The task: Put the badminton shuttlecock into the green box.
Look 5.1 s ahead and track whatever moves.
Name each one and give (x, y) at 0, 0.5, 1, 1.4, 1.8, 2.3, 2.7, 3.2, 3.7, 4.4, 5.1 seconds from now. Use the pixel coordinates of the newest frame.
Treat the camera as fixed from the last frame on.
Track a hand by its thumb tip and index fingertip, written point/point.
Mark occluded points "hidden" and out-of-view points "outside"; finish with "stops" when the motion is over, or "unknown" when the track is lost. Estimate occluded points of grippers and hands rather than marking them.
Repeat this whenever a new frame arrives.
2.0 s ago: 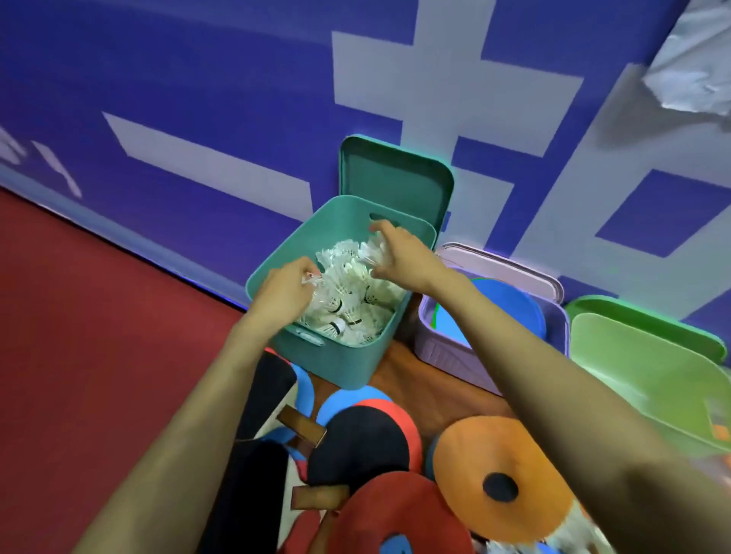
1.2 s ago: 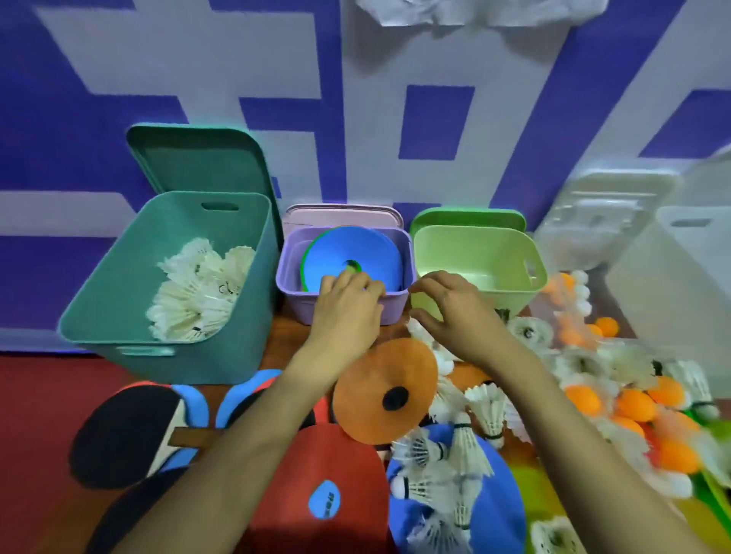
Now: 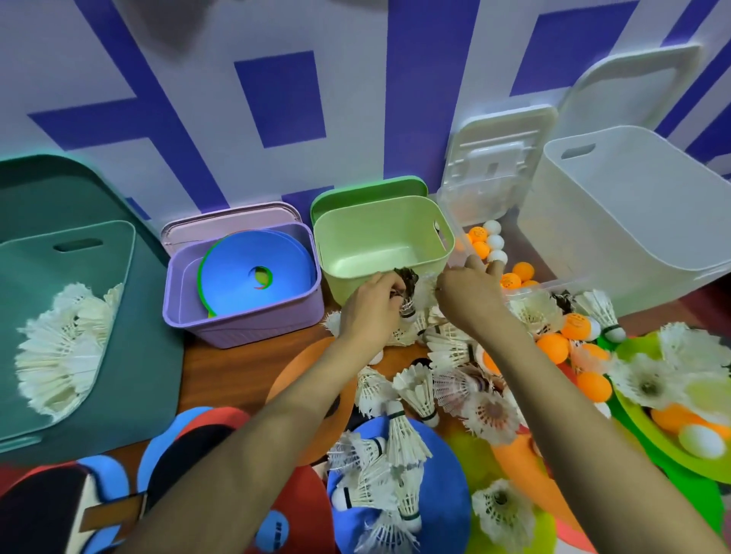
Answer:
black shuttlecock: (405, 288) (152, 273) (13, 298) (68, 284) (74, 292) stops
white shuttlecock: (429, 292) (216, 256) (54, 287) (74, 273) hidden hidden hidden hidden hidden hidden hidden
white shuttlecock: hidden hidden hidden hidden hidden hidden (399, 327) (363, 325) (297, 265) (8, 383) hidden
white shuttlecock: hidden hidden hidden hidden hidden hidden (429, 317) (401, 315) (343, 269) (35, 294) hidden
left hand: (396, 290)/(400, 283) (152, 300)/(156, 293) (4, 317)/(9, 313) (40, 312)/(63, 301) (11, 311)/(27, 279) (241, 297)/(249, 281) (368, 330)/(371, 309) (341, 318)/(350, 309) (290, 278)/(294, 267) outside (54, 348)/(55, 333)
right hand: (452, 285)/(449, 289) (232, 261)/(231, 252) (70, 283)/(81, 277) (88, 269)/(94, 262) (89, 290)/(87, 272) (304, 292)/(301, 279) (420, 328)/(420, 303) (405, 326)/(402, 323) (350, 260)/(361, 264) (44, 285)/(62, 283) (106, 307)/(101, 294)

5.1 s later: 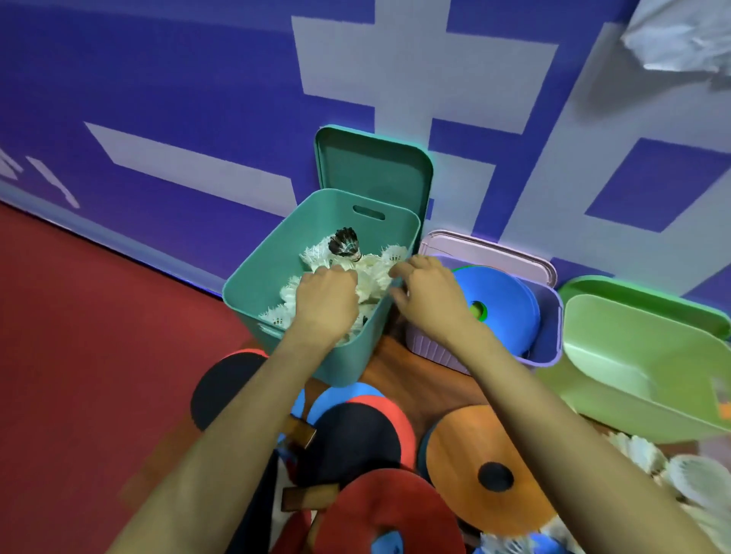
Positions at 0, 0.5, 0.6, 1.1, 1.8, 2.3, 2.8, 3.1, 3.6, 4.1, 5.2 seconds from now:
white table tennis ball: (571, 462) (571, 462) (571, 462) hidden hidden (726, 419) hidden hidden hidden hidden hidden
white table tennis ball: (611, 466) (611, 466) (611, 466) (593, 461) (570, 454) outside hidden hidden hidden hidden hidden
white shuttlecock: hidden hidden hidden hidden hidden hidden hidden (566, 422) (560, 422) (553, 416) (397, 264)
white shuttlecock: hidden hidden hidden hidden (575, 417) (575, 417) (575, 417) (575, 417) (576, 422) (562, 416) (449, 251)
left hand: (347, 290)/(347, 278) (562, 404)/(553, 397) (573, 424)/(562, 413) (541, 412)/(542, 407) (558, 466)/(550, 408) (714, 425)/(701, 394) outside outside (548, 408)/(539, 397) (530, 398)/(532, 398) (384, 276)/(386, 277)
right hand: (394, 282)/(391, 267) (607, 423)/(607, 404) (632, 446)/(627, 422) (582, 428)/(548, 396) (565, 451)/(568, 441) outside outside outside (598, 454)/(599, 436) (590, 436)/(582, 418) (460, 268)/(465, 267)

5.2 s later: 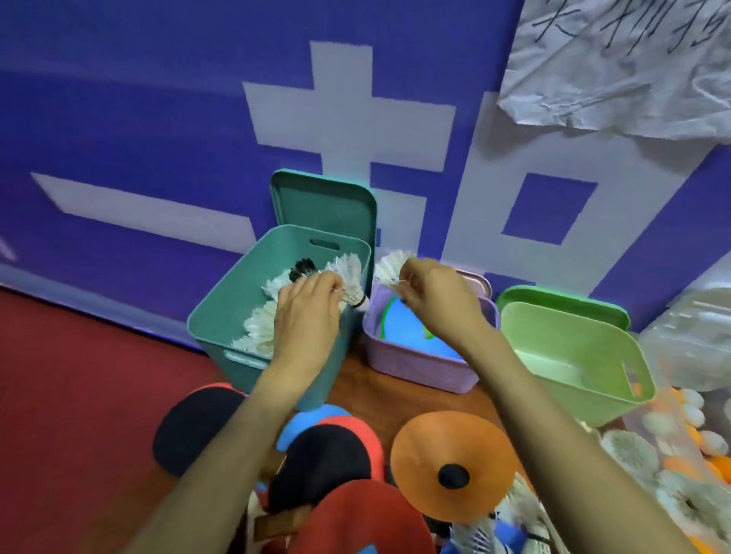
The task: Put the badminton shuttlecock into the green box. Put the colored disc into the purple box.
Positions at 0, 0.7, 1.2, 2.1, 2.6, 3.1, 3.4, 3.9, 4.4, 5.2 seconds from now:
white shuttlecock: (348, 280) (276, 325) hidden hidden hidden hidden hidden hidden hidden hidden
white shuttlecock: (394, 268) (301, 306) hidden hidden hidden hidden hidden hidden hidden hidden
white shuttlecock: (581, 441) (581, 441) (581, 441) (581, 441) (584, 440) (581, 420) (540, 365) (287, 293) (276, 311) hidden
white shuttlecock: hidden hidden hidden hidden (597, 445) (605, 420) (579, 366) (357, 272) (317, 280) (316, 287)
left hand: (339, 292)/(341, 294) (269, 339)/(272, 330) (375, 329)/(373, 316) (553, 442)/(554, 432) (563, 423)/(566, 409) (572, 410)/(565, 408) (522, 356)/(512, 359) (283, 289)/(280, 293) (264, 320)/(270, 327) (399, 397)/(400, 376)
right hand: (402, 281)/(407, 280) (316, 310)/(314, 312) (394, 329)/(388, 315) (591, 436)/(572, 415) (620, 442)/(610, 427) (626, 425)/(609, 395) (597, 355)/(586, 327) (375, 262)/(356, 245) (327, 276)/(317, 271) (426, 397)/(421, 380)

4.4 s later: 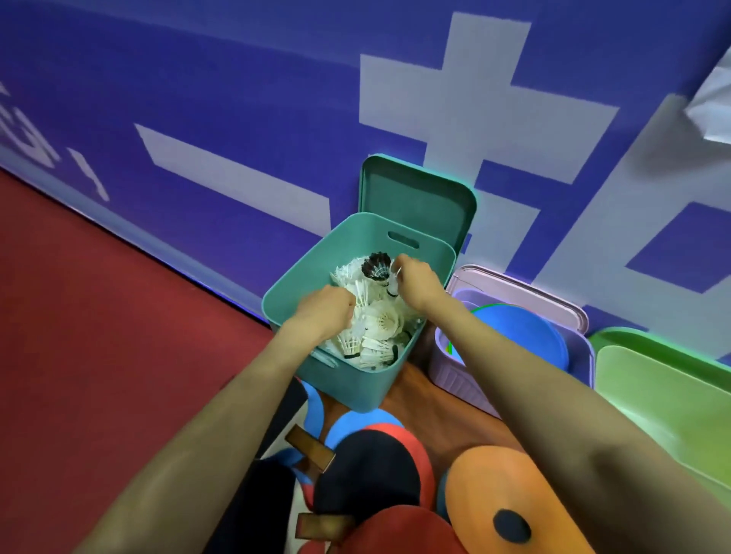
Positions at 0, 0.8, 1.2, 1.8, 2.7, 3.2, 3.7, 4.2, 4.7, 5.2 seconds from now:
white table tennis ball: (594, 515) (594, 515) (594, 515) (594, 515) (594, 515) (594, 515) (594, 515) (608, 528) (662, 527) (662, 527)
red disc: (402, 533) (402, 533) outside outside (487, 324) (514, 327) (501, 340) stops
orange disc: (511, 514) (511, 514) (506, 507) (518, 500) (554, 333) (554, 364) (567, 363) stops
white shuttlecock: hidden hidden hidden hidden (564, 543) (564, 543) (564, 543) (564, 543) (563, 535) (538, 516)
white shuttlecock: hidden hidden hidden hidden outside outside outside outside outside (563, 540)
left hand: (336, 313)/(343, 322) (477, 436)/(479, 410) outside/(452, 519) (429, 516)/(432, 513) (454, 284)/(454, 282) (494, 279)/(498, 275) (523, 404)/(544, 385) outside/(584, 516) (571, 523)/(577, 506) (540, 522)/(546, 503)
right hand: (407, 278)/(395, 269) (508, 443)/(503, 420) (566, 524)/(565, 485) (578, 476)/(568, 459) (609, 334)/(597, 316) (583, 350)/(587, 330) (609, 433)/(610, 403) outside/(603, 515) outside/(581, 514) (580, 513)/(570, 507)

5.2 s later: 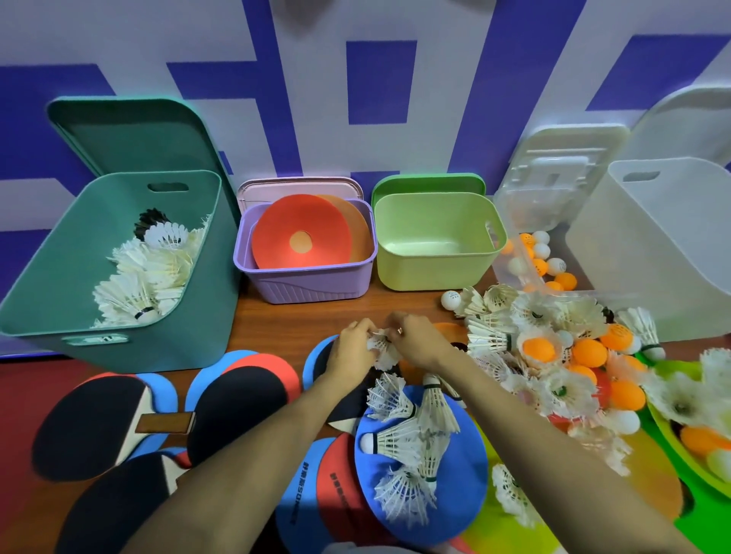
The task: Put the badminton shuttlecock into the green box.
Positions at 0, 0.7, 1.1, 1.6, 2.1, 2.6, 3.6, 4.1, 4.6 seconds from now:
white shuttlecock: (380, 348) (313, 325) (167, 261) (130, 263) (137, 271) (137, 271) (137, 271) hidden hidden
white shuttlecock: (392, 352) (358, 323) (224, 226) (145, 223) (154, 233) (154, 233) (154, 233) hidden hidden
white shuttlecock: (389, 399) (389, 399) (389, 399) (389, 399) (389, 399) (389, 399) (308, 271) (119, 287) (122, 277)
white shuttlecock: (452, 377) (452, 377) (452, 377) (452, 377) (452, 377) (452, 377) (351, 241) (156, 203) (167, 197)
left hand: (376, 351)/(376, 336) (286, 317)/(302, 307) (122, 257)/(138, 245) (108, 277)/(104, 240) (216, 255)/(223, 241) (398, 352)/(396, 336) (272, 259)/(281, 252) (75, 293)/(90, 278) (78, 285)/(89, 250)
right hand: (392, 326)/(389, 328) (378, 308)/(367, 301) (241, 206)/(236, 204) (179, 229)/(156, 205) (265, 245)/(256, 234) (427, 309)/(423, 298) (352, 250)/(355, 249) (170, 212)/(170, 210) (181, 217)/(160, 200)

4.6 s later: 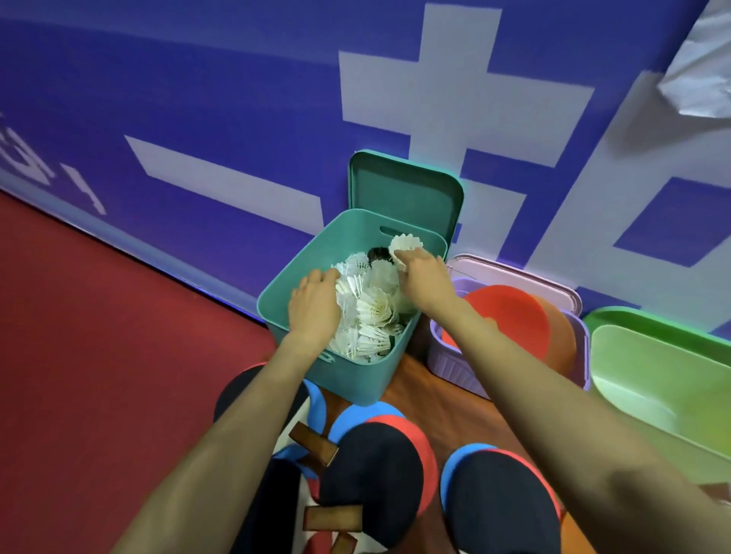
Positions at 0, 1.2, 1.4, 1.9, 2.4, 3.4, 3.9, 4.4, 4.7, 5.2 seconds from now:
white shuttlecock: (405, 251) (421, 303) (421, 303) (421, 303) hidden hidden hidden hidden hidden hidden
white shuttlecock: hidden outside outside outside (441, 308) (365, 256) stops
white shuttlecock: hidden outside outside outside (522, 362) (407, 253) stops
white shuttlecock: outside outside outside outside outside outside outside outside outside (517, 490)
white shuttlecock: outside outside outside outside outside outside outside outside outside (583, 484)
left hand: (318, 299)/(334, 272) outside outside outside (441, 339)/(433, 335) (354, 263)/(361, 260) (459, 323)/(459, 302) outside outside (504, 450)/(504, 451)
right hand: (409, 273)/(397, 250) outside outside outside/(625, 543) (551, 364)/(537, 341) (427, 251)/(419, 230) (484, 319)/(479, 300) outside outside (598, 491)/(585, 478)

